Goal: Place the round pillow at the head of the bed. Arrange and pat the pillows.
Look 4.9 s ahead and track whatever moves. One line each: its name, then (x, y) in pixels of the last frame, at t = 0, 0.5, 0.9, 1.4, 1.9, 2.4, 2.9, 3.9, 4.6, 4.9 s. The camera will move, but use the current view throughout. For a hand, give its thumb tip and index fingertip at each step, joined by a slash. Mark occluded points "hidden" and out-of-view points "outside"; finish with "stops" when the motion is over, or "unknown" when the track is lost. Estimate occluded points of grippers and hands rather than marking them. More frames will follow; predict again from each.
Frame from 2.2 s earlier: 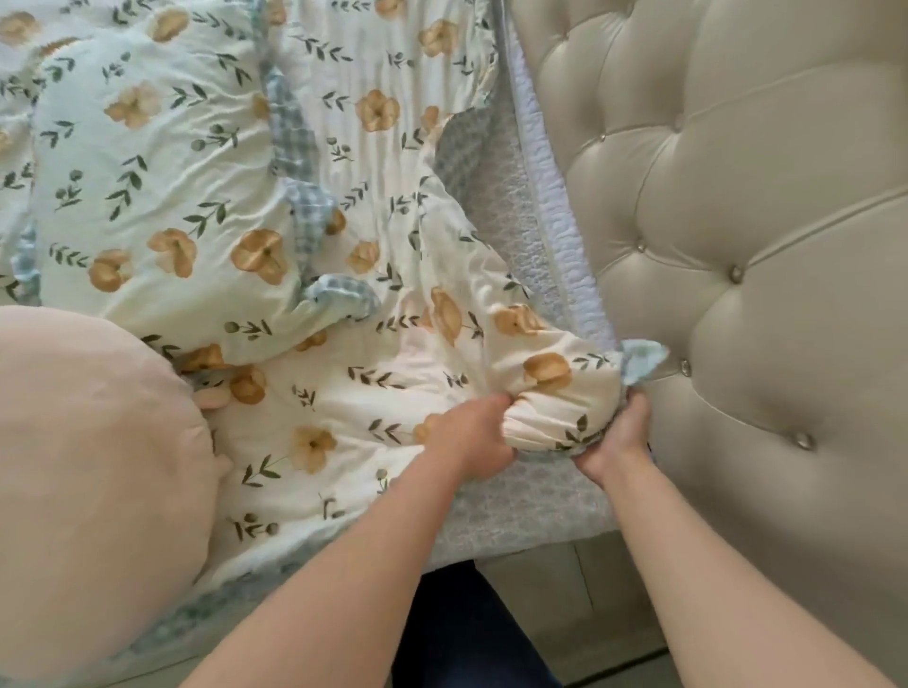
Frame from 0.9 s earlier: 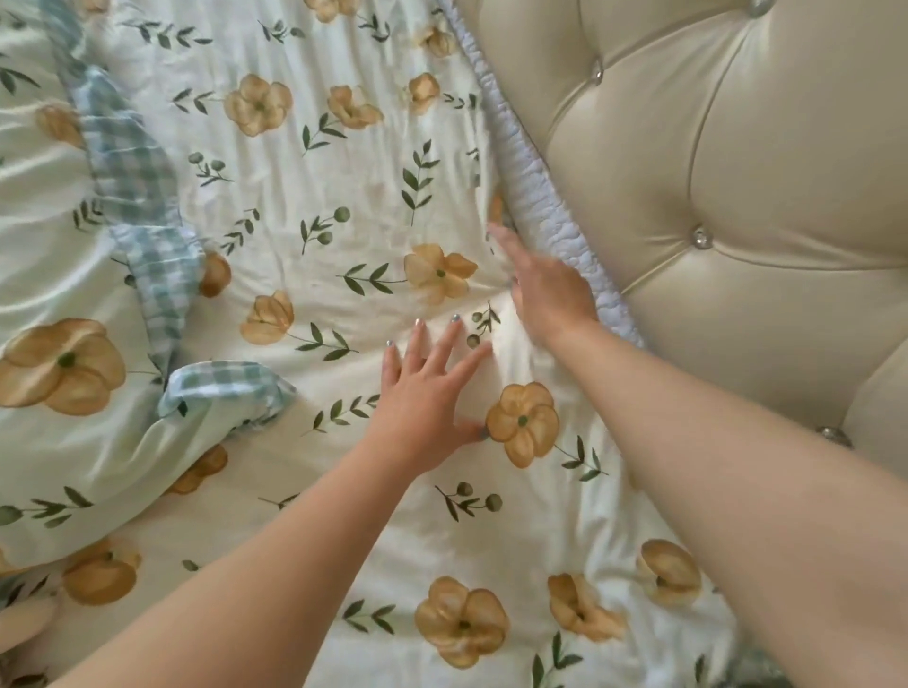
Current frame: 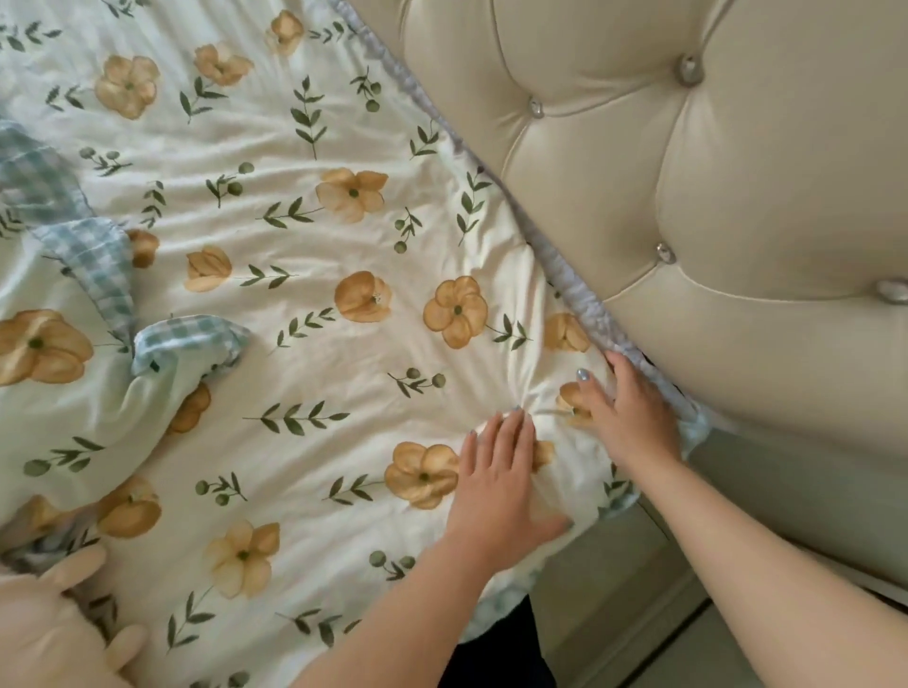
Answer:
white floral bed sheet: (312, 312) (373, 343) (340, 353) (33, 324) stops
floral pillow with blue checked ruffle: (57, 340) (57, 340) (57, 340) (57, 340) (57, 340) (92, 288) (78, 255) (293, 157) (272, 144) (272, 144)
left hand: (571, 515)/(527, 411) (610, 454)/(607, 440) (577, 489)/(588, 433) (294, 431)/(300, 401) outside outside outside (161, 135)/(84, 75) (177, 62)/(139, 23) (197, 64)/(157, 27)
right hand: (579, 375)/(600, 359) (692, 426)/(707, 447) (667, 452)/(655, 443) (373, 376)/(361, 380) outside/(14, 319) outside/(42, 285) outside/(26, 206) (309, 50)/outside (255, 71)/outside (249, 77)/(225, 18)

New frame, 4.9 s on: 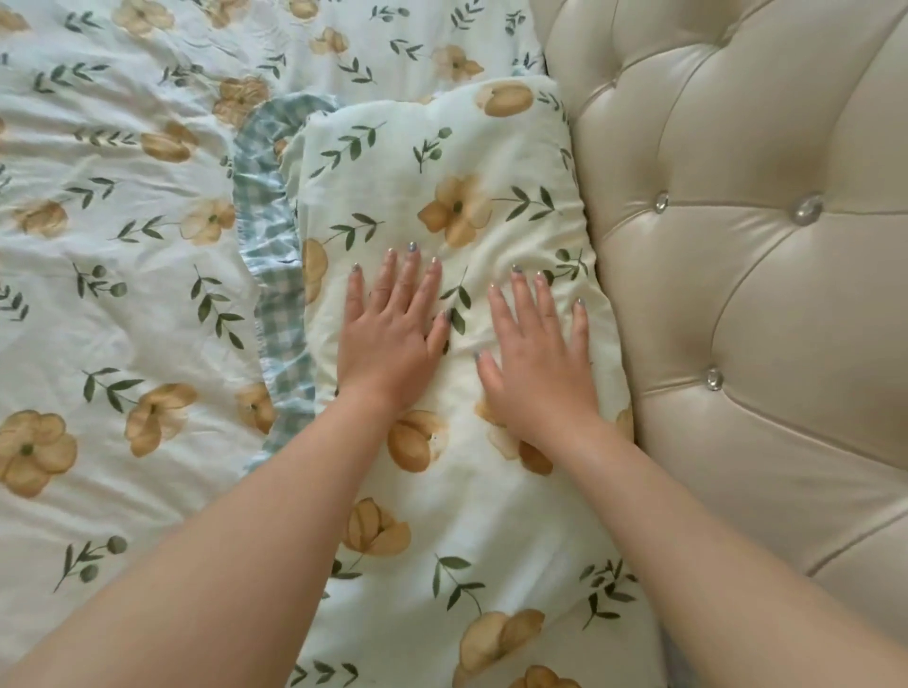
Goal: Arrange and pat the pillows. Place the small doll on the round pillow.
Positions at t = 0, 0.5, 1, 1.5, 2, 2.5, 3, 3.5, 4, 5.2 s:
left hand: (445, 308)/(431, 254) (435, 152)/(415, 90) (425, 229)/(420, 181) (422, 231)/(418, 183) (441, 135)/(431, 97) (436, 176)/(433, 126) (426, 282)/(426, 237) (440, 433)/(430, 368) (336, 527)/(420, 450) outside
right hand: (485, 348)/(496, 286) (474, 265)/(485, 213) (462, 171)/(463, 120) (468, 211)/(475, 162) (479, 242)/(490, 192) (480, 243)/(491, 192) (481, 315)/(483, 253) (520, 444)/(508, 383) (525, 532)/(519, 435) outside

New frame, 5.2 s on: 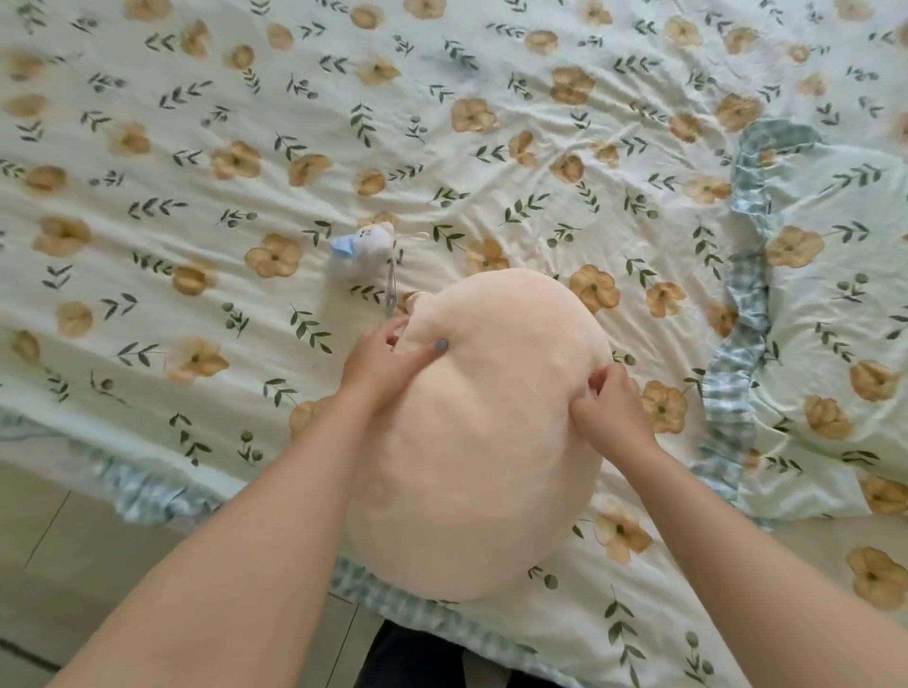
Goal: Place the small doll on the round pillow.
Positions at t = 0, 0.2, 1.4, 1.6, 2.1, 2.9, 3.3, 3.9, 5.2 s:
round pink pig pillow: (480, 433) (478, 431) (645, 419) (592, 411) (502, 462) (709, 488) outside (903, 596) (903, 596)
small white plush doll with blue bib: (369, 252) (369, 252) (369, 252) (369, 252) (369, 252) (369, 252) hidden hidden (329, 186)
left hand: (447, 342)/(410, 311) (439, 342)/(407, 326) (729, 293)/(654, 315) (600, 315)/(593, 271) (481, 417)/(419, 379) (728, 406)/(750, 377) outside outside (319, 255)/(328, 232)
right hand: (585, 400)/(590, 384) (556, 373)/(563, 357) (698, 555)/(709, 506) (682, 543)/(661, 515) (673, 489)/(695, 498) outside outside outside (369, 255)/(382, 237)

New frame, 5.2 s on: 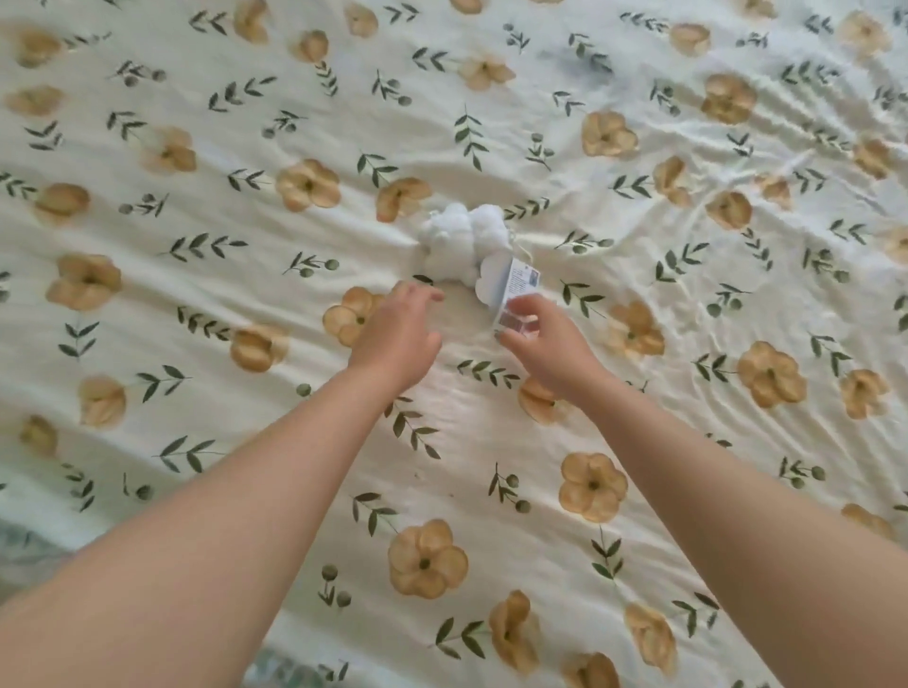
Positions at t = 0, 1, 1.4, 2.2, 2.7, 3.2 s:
small white plush doll with blue bib: (461, 244) (590, 376) outside outside outside outside
left hand: (431, 329)/(439, 293) (546, 353)/(581, 329) (810, 546)/(856, 553) outside outside outside
right hand: (497, 331)/(507, 301) (667, 371)/(702, 350) outside outside outside outside

